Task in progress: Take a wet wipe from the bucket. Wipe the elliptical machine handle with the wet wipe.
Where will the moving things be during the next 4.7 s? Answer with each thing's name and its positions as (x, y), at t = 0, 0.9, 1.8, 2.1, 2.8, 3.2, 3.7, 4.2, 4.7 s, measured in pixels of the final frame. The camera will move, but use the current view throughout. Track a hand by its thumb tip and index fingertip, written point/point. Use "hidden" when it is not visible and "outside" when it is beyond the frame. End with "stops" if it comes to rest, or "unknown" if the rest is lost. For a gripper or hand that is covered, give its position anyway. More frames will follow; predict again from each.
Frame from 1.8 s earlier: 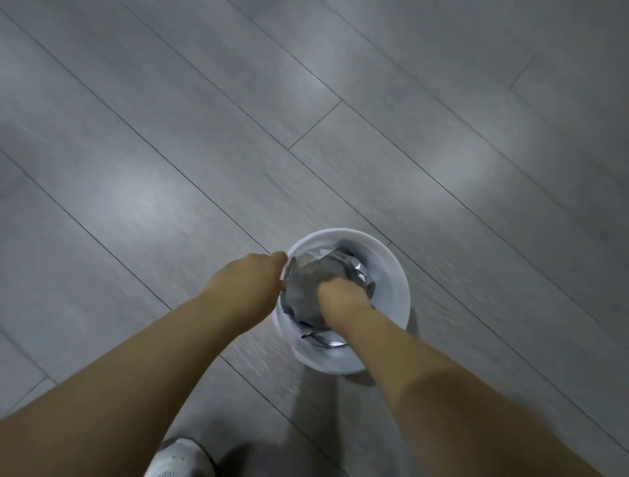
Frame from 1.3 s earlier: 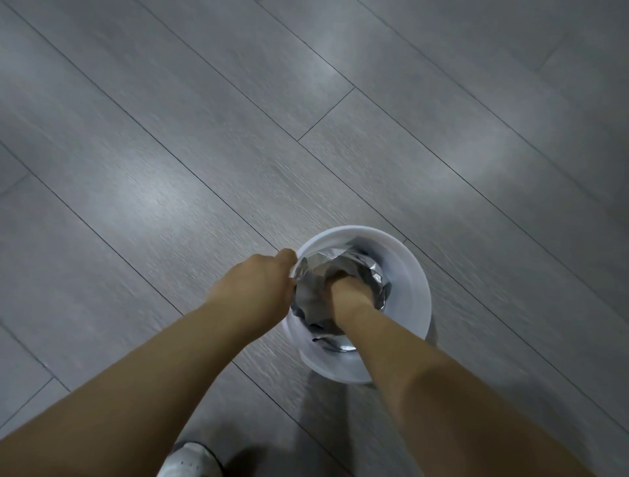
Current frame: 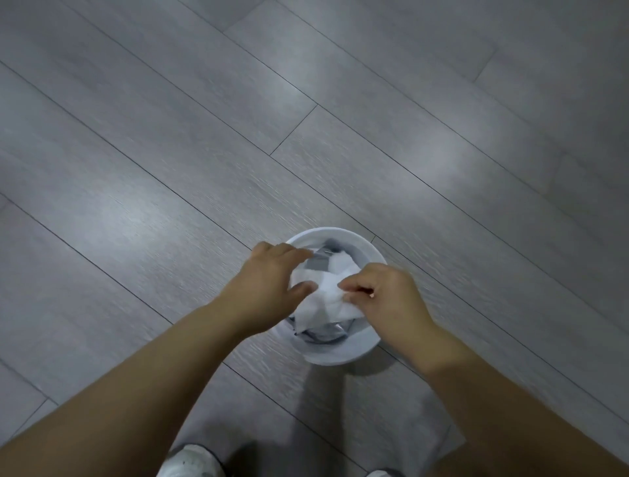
white wet wipe: (323, 296) (339, 266) (358, 271) (384, 276) (378, 287) hidden hidden hidden hidden
left hand: (316, 277)/(313, 242) (314, 272)/(307, 273) (316, 290)/(311, 279) (301, 276)/(290, 269) (325, 294)/(317, 278) unknown
right hand: (345, 292)/(335, 283) (389, 245)/(387, 253) (399, 228)/(418, 258) (427, 221)/(442, 247) (396, 266)/(403, 273) unknown

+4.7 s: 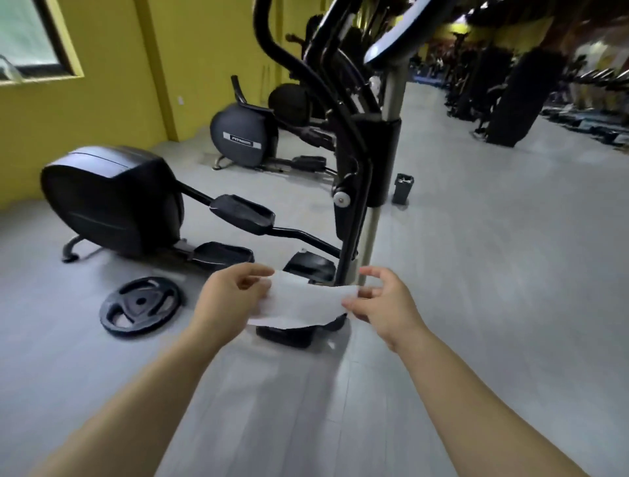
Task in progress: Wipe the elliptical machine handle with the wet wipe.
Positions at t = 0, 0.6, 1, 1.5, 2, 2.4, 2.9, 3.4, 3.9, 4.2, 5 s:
white wet wipe: (303, 302) (87, 244) (43, 175) (36, 153) (128, 141) (187, 113) (230, 66) outside outside outside outside
left hand: (263, 282)/(272, 273) (57, 238)/(52, 229) (30, 161)/(19, 158) (43, 142)/(42, 138) (99, 136)/(99, 136) (166, 116)/(166, 115) (224, 82)/(226, 82) outside outside outside outside
right hand: (336, 302)/(350, 271) (118, 246)/(125, 228) (68, 178)/(66, 175) (34, 146)/(29, 141) (129, 138)/(133, 133) (193, 114)/(183, 110) (232, 57)/(234, 56) outside outside outside outside

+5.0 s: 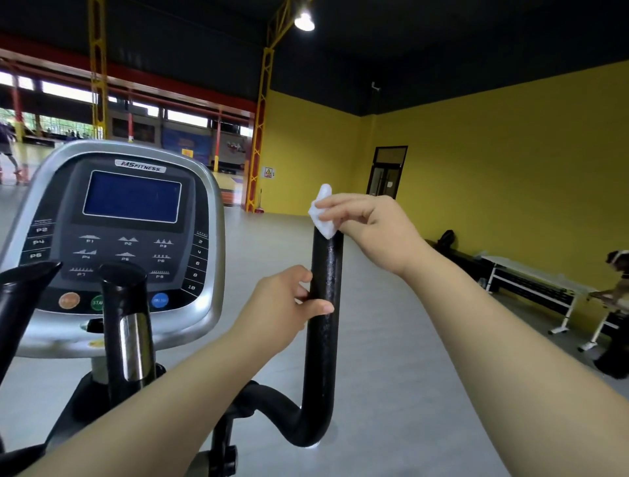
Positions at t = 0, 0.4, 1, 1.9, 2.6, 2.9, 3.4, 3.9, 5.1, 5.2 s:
white wet wipe: (323, 212) (313, 211) (334, 269) (334, 326) (344, 315) (340, 360) (347, 260) (302, 344) (344, 240) (311, 294)
left hand: (331, 299)/(316, 277) (331, 299)/(315, 276) (303, 294)/(317, 283) (315, 302)/(322, 277) (319, 307)/(327, 283) (329, 283)/(321, 295) (328, 253)/(318, 215) (331, 272)/(323, 229) (300, 234)/(322, 203) (295, 238)/(322, 204)
right hand: (341, 221)/(317, 214) (320, 200)/(310, 214) (347, 288)/(336, 274) (349, 331)/(337, 312) (350, 319)/(340, 304) (354, 350)/(331, 348) (350, 267)/(332, 275) (339, 347)/(314, 336) (333, 270)/(321, 260) (308, 314)/(306, 316)

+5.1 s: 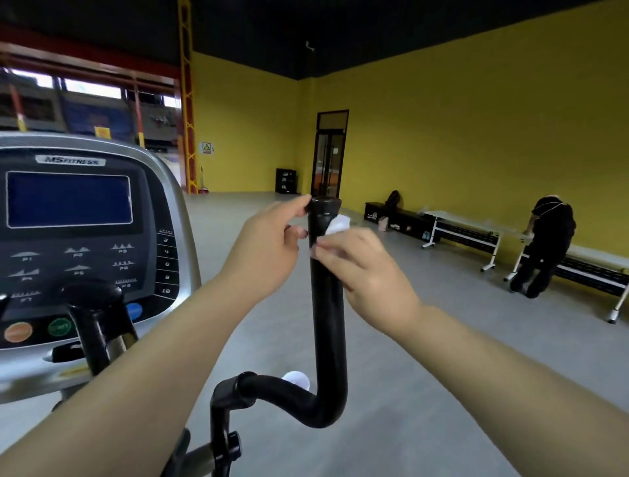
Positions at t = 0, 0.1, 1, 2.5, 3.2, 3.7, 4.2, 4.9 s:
white wet wipe: (338, 226) (312, 283) (325, 250) (310, 229) (314, 346) (319, 381) (340, 380) (363, 249)
left hand: (293, 225)/(310, 191) (287, 230)/(310, 192) (306, 238)/(307, 236) (294, 216)/(305, 232) (311, 337)/(303, 359) (317, 383)/(319, 403) (335, 392)/(323, 392) (343, 250)/(357, 228)
right hand: (333, 258)/(316, 249) (313, 305)/(309, 305) (344, 225)/(337, 204) (336, 267)/(334, 232) (340, 295)/(337, 258) (344, 335)/(339, 309) (361, 350)/(343, 328) (369, 252)/(371, 215)

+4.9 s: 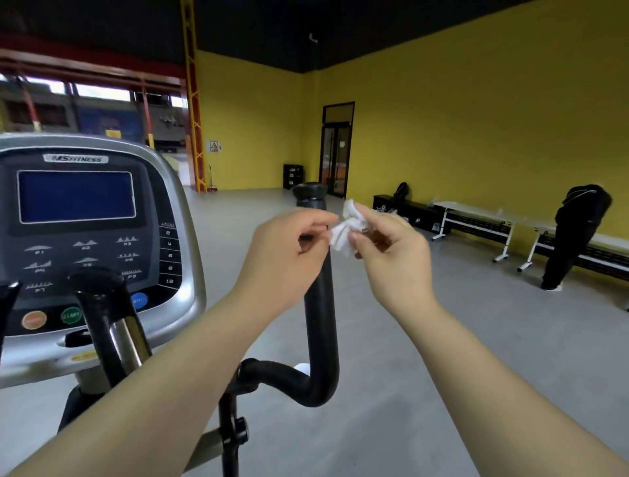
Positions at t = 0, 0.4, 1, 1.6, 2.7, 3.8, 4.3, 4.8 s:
white wet wipe: (347, 228) (333, 191) (330, 207) hidden hidden (342, 353) (235, 284) (108, 279)
left hand: (326, 229)/(340, 207) (312, 207)/(300, 173) (311, 206)/(304, 188) (316, 263)/(302, 223) (310, 245)/(303, 207) (306, 317)/(315, 295) (179, 326)/(184, 313) (96, 304)/(88, 304)
right hand: (355, 232)/(354, 194) (335, 195)/(329, 180) (336, 220)/(310, 202) (332, 285)/(309, 266) (315, 205)/(302, 197) (341, 344)/(338, 352) (232, 291)/(226, 265) (115, 275)/(96, 266)

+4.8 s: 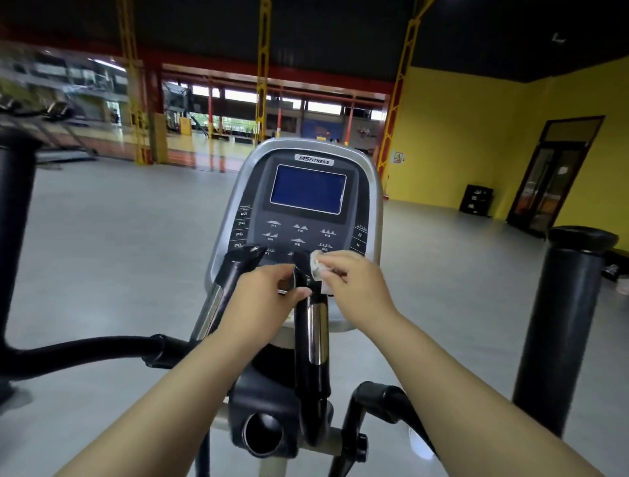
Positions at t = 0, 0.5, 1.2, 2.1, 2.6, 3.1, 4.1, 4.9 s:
white wet wipe: (318, 268) (291, 259) (325, 345) (310, 273) (330, 310) (325, 296) (314, 267) hidden
left hand: (307, 287)/(301, 284) (303, 292)/(299, 291) (295, 310)/(299, 282) (279, 300)/(303, 283) (302, 302)/(301, 281) (306, 295)/(301, 258) (267, 298)/(275, 278) (225, 284)/(237, 256)
right hand: (325, 266)/(313, 254) (303, 260)/(284, 254) (326, 334)/(322, 337) (323, 285)/(316, 275) (332, 317)/(328, 301) (334, 310)/(309, 305) (315, 279)/(310, 266) (286, 316)/(294, 315)

